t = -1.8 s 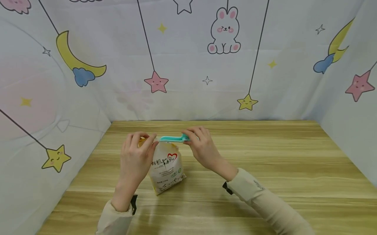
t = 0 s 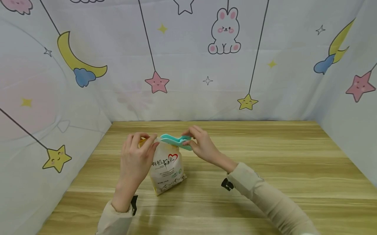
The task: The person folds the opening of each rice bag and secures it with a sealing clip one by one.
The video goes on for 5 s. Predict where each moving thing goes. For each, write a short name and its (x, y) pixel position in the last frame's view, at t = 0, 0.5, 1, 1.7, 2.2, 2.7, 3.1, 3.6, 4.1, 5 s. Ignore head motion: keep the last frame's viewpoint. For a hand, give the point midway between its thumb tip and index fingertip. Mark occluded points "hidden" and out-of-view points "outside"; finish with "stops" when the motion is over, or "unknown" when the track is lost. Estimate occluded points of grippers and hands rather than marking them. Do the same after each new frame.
teal sealing clip: (177, 142) (177, 142) (174, 141) (171, 140) (169, 139) (167, 139) stops
left hand: (155, 138) (156, 138) (154, 137) (146, 136) (145, 136) (145, 134) (143, 132) (141, 132) (144, 132) (144, 134)
right hand: (179, 140) (179, 138) (176, 136) (173, 135) (171, 135) (169, 135) unknown

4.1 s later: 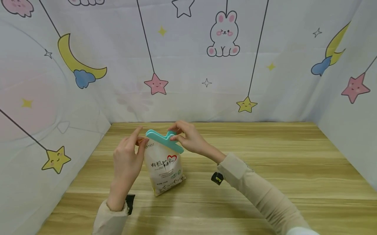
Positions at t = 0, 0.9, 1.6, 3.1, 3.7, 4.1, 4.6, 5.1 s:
left hand: (144, 134) (144, 135) (145, 135) (157, 136) (159, 139) (157, 139) stops
right hand: (167, 135) (165, 135) (168, 135) (173, 142) (172, 148) stops

